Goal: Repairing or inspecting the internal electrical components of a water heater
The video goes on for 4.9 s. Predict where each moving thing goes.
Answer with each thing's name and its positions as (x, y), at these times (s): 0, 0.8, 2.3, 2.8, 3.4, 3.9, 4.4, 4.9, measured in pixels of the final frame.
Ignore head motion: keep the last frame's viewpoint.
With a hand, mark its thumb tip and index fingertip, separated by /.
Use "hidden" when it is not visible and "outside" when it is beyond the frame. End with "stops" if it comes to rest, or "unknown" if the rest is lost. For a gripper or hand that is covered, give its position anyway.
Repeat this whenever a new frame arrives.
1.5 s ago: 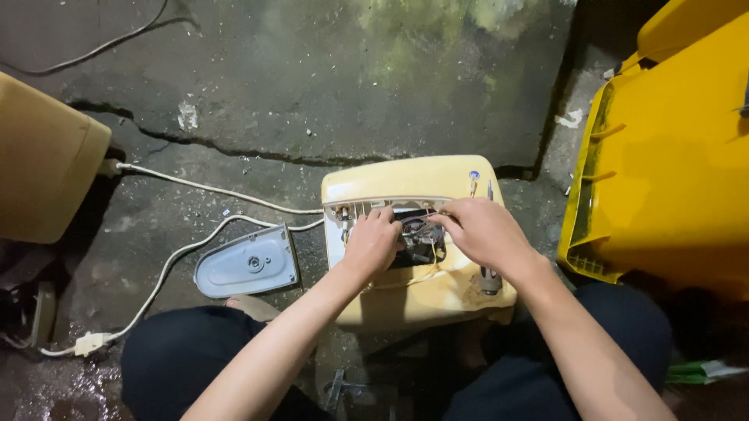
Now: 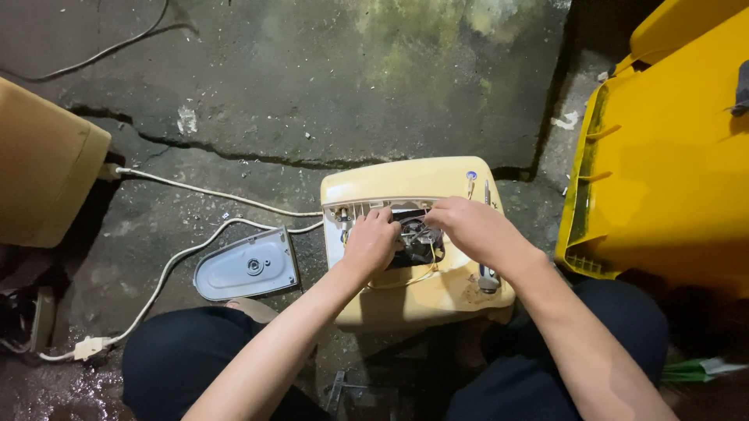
left hand: (398, 247)/(391, 234) (398, 246)/(393, 234) (397, 246)/(391, 234) (403, 241)/(402, 235) (410, 238)/(408, 239) (412, 234)/(408, 240) (415, 228)/(409, 225) (410, 235)/(402, 233)
right hand: (439, 220)/(426, 223) (430, 217)/(432, 220) (441, 225)/(429, 224) (436, 224)/(427, 227) (433, 224)/(432, 227) (424, 228)/(442, 246) (432, 212)/(429, 202) (425, 217)/(415, 216)

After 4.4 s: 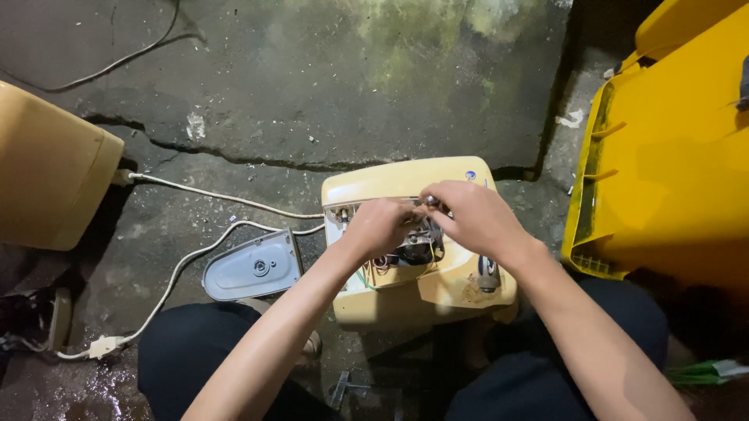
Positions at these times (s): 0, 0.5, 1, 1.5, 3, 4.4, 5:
metal wrench: (421, 206) (415, 216) (411, 209) (407, 202) (407, 210) (410, 213) (414, 214)
left hand: (416, 227)/(410, 225) (412, 236)/(404, 233) (413, 238)/(410, 234) (379, 212)/(381, 203) (379, 221)/(377, 211) (386, 227)/(380, 220) (391, 234)/(384, 226)
right hand: (431, 210)/(428, 200) (425, 216)/(415, 215) (438, 220)/(434, 224) (438, 217)/(446, 226) (446, 231)/(451, 230) (450, 217)/(448, 226) (454, 218)/(453, 222)

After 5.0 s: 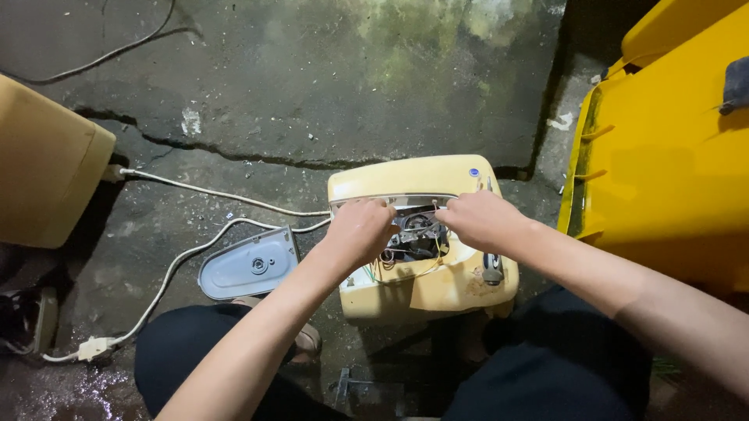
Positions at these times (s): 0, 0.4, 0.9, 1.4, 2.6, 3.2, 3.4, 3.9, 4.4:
left hand: (392, 231)/(385, 224) (398, 237)/(391, 230) (398, 237)/(393, 233) (400, 227)/(401, 224) (411, 224)/(405, 221) (410, 233)/(406, 226) (415, 238)/(413, 229) (418, 231)/(415, 233) (434, 225)/(425, 225)
right hand: (453, 216)/(452, 219) (452, 212)/(448, 217) (453, 212)/(447, 220) (441, 220)/(452, 226) (450, 222)/(449, 226) (445, 222)/(448, 225) (445, 219)/(449, 222) (438, 227)/(445, 233) (450, 218)/(446, 220)

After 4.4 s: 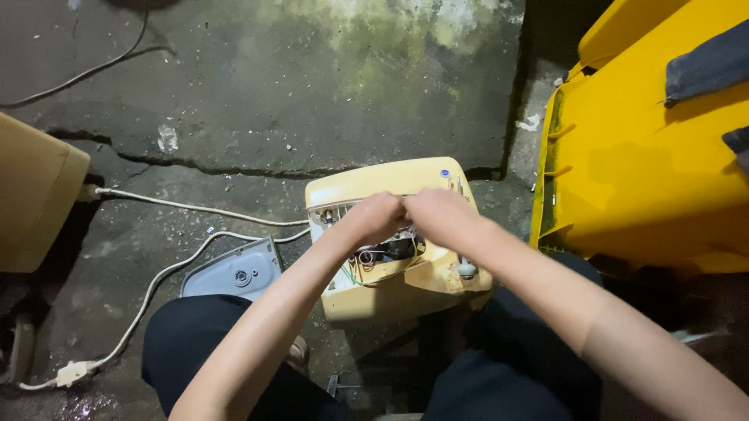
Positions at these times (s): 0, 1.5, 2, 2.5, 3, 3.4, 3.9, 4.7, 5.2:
metal wrench: hidden (408, 209) (405, 213) (402, 218) (432, 183) (439, 184) (431, 200) (395, 210) (400, 222)
left hand: (410, 224)/(403, 225) (402, 226)/(400, 229) (394, 235)/(392, 231) (393, 232)/(395, 217) (387, 252)/(384, 236) (388, 242)/(382, 234) (378, 252)/(376, 233) (388, 210)/(385, 206) (395, 243)/(394, 236)
right hand: (424, 216)/(421, 218) (415, 211)/(419, 205) (414, 221)/(419, 219) (419, 215)/(416, 213) (477, 150)/(461, 159) (473, 150)/(464, 162) (441, 169)/(435, 177) (412, 204)/(400, 206) (416, 214)/(402, 216)

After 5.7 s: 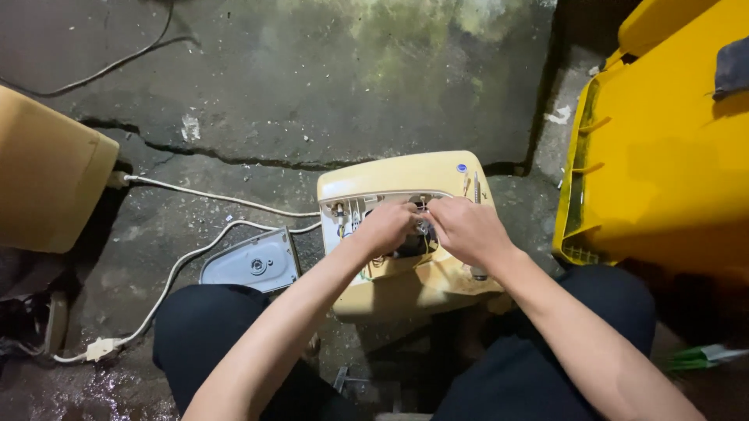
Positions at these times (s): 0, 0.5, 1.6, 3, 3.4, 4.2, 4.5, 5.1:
metal wrench: (421, 215) (402, 210) (413, 208) (406, 208) (387, 222) (390, 215) stops
left hand: (412, 229)/(406, 228) (397, 220)/(398, 210) (354, 189)/(353, 179) (405, 218)/(409, 215) (404, 225)/(405, 223) (403, 216)/(406, 212) stops
right hand: (429, 214)/(439, 219) (426, 216)/(420, 213) (436, 213)/(449, 213) (406, 217)/(403, 224) (449, 224)/(447, 225) (432, 253)/(432, 254) (430, 251)/(430, 252) (435, 252)/(437, 247)

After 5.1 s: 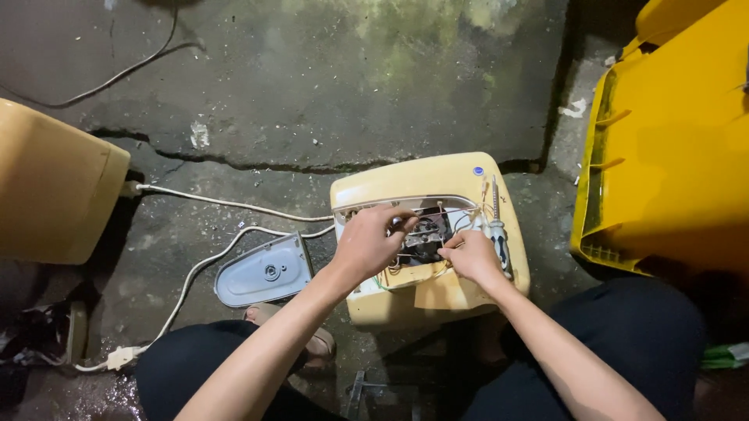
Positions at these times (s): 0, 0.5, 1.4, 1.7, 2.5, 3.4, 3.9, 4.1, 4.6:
metal wrench: (397, 222) (399, 222) (401, 262) (405, 264) hidden (412, 277) (432, 241) (428, 232) (419, 212)
screwdriver with gray and black handle: (496, 229) (496, 229) (496, 229) (496, 229) (496, 229) (496, 231) (470, 221) (445, 222) (438, 212)
left hand: (413, 223)/(415, 218) (412, 225)/(414, 220) (401, 287)/(408, 284) (419, 296)/(419, 287) (412, 284)/(409, 280) (402, 277)/(404, 275) (437, 260)/(458, 214) (431, 263)/(459, 241) (435, 221)/(441, 194)
right hand: (445, 256)/(448, 250) (446, 254)/(446, 250) (448, 248)/(447, 247) (447, 251)/(447, 246) (456, 281)/(452, 277) (482, 245)/(518, 224) (468, 216)/(472, 189) (446, 219)/(441, 204) (453, 230)/(450, 218)

